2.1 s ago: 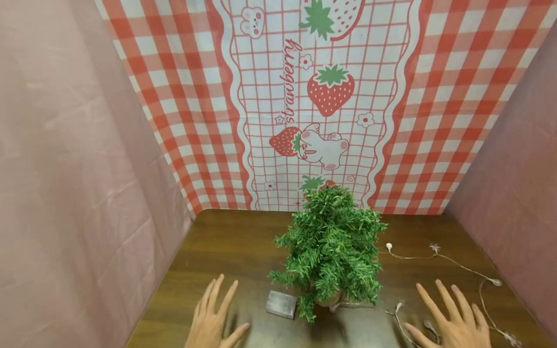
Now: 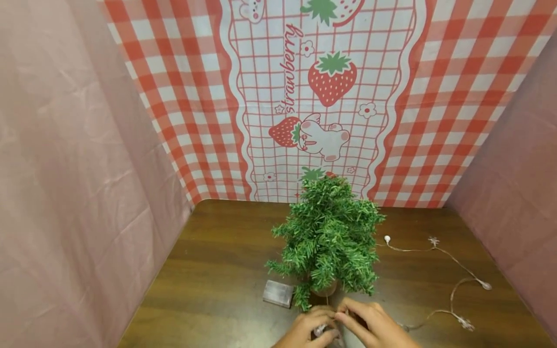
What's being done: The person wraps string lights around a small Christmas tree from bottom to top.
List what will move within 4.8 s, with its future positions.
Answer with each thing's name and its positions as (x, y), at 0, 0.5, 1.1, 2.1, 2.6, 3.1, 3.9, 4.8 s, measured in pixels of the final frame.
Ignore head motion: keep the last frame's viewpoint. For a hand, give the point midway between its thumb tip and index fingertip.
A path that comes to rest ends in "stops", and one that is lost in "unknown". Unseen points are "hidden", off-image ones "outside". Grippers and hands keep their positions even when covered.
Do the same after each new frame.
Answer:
string lights with clear bulbs: (426, 317) (357, 314) (349, 317) (383, 286) (393, 281) (397, 269) (398, 254) (415, 247)
left hand: (343, 328) (321, 326) (301, 305) (318, 292) (329, 300) (331, 306) (326, 293) (292, 277)
right hand: (343, 317) (373, 312) (371, 321) (424, 290) (430, 281) (426, 264) (424, 254) (432, 246)

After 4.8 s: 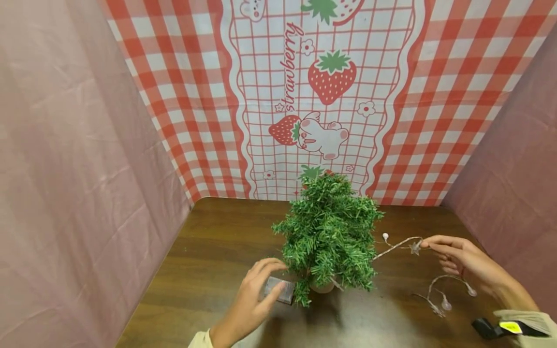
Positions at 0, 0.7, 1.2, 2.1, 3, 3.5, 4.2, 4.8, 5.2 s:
string lights with clear bulbs: (413, 244) (408, 234) (411, 239) (395, 232) (383, 218) (384, 214) (384, 201) (363, 169) (333, 153)
left hand: (292, 273) (261, 240) (251, 217) (253, 201) (264, 191) (278, 179) (285, 175) (291, 145) (314, 130)
right hand: (430, 243) (428, 234) (419, 224) (405, 213) (375, 192) (368, 170) (382, 161) (364, 145) (347, 150)

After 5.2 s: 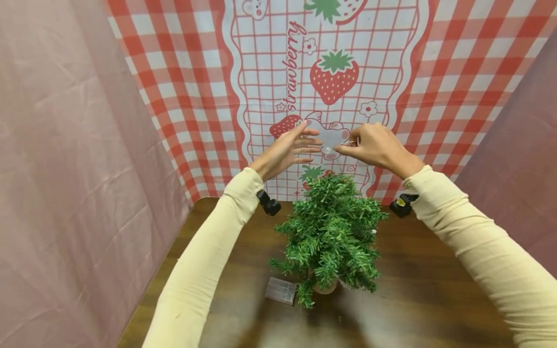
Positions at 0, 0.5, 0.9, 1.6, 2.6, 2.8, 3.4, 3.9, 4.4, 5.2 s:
string lights with clear bulbs: (335, 153) (335, 155) (330, 152) (342, 155) (369, 164) (379, 163) (369, 165) (362, 174) (373, 180) (364, 169)
left hand: (317, 130) (341, 154) (330, 152) (317, 161) (318, 168) (324, 167) (312, 166) (289, 176) (272, 190) (268, 195)
right hand: (349, 151) (336, 146) (349, 152) (368, 161) (414, 171) (425, 166) (414, 172) (410, 181) (418, 180) (403, 147)

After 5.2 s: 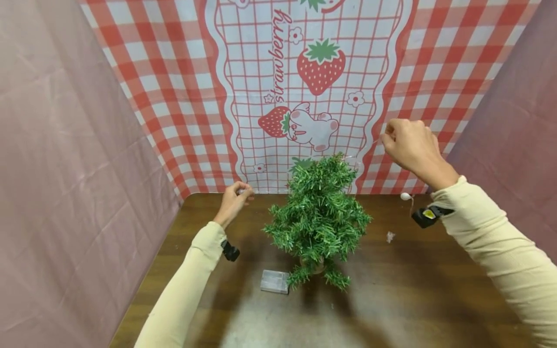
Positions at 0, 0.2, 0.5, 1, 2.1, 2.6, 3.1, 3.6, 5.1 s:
string lights with clear bulbs: (352, 159) (353, 153) (343, 146) (333, 145) (316, 197) (301, 238) (297, 258) (300, 271) (340, 263)
left hand: (258, 189) (258, 191) (253, 187) (249, 189) (248, 200) (244, 208) (235, 200) (240, 216) (255, 224)
right hand: (389, 136) (388, 132) (385, 120) (375, 121) (368, 191) (347, 239) (336, 283) (347, 300) (395, 278)

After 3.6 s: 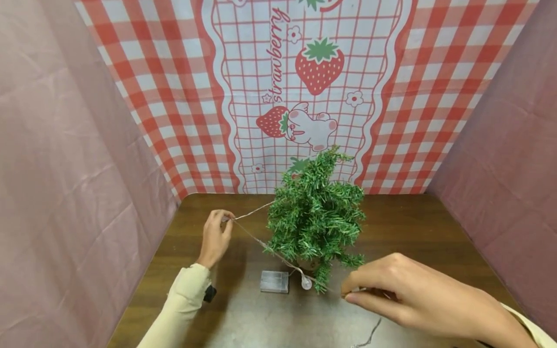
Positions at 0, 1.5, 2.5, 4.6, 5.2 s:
string lights with clear bulbs: (300, 273) (340, 264) (368, 245) (401, 249) (400, 233)
left hand: (239, 218) (253, 225) (267, 240) (302, 265) (310, 258)
right hand: (350, 303) (398, 280) (487, 253) (547, 224) unknown

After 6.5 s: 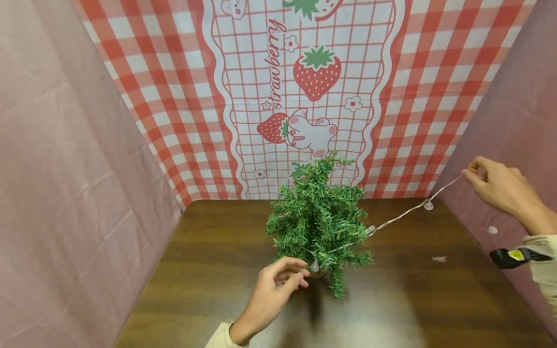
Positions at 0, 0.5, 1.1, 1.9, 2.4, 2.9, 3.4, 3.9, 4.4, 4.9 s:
string lights with clear bulbs: (396, 218) (400, 219) (406, 215) (395, 196) (394, 190) (385, 196) (374, 172) (370, 164) (354, 148) (331, 149)
left hand: (310, 267) (291, 263) (263, 228) (259, 208) (268, 207) (266, 180) (276, 154) (291, 139) (303, 140) (318, 133)
right hand: (468, 170) (449, 164) (441, 171) (426, 158) (426, 156) (403, 154) (390, 132) (385, 125) (360, 122) (330, 127)

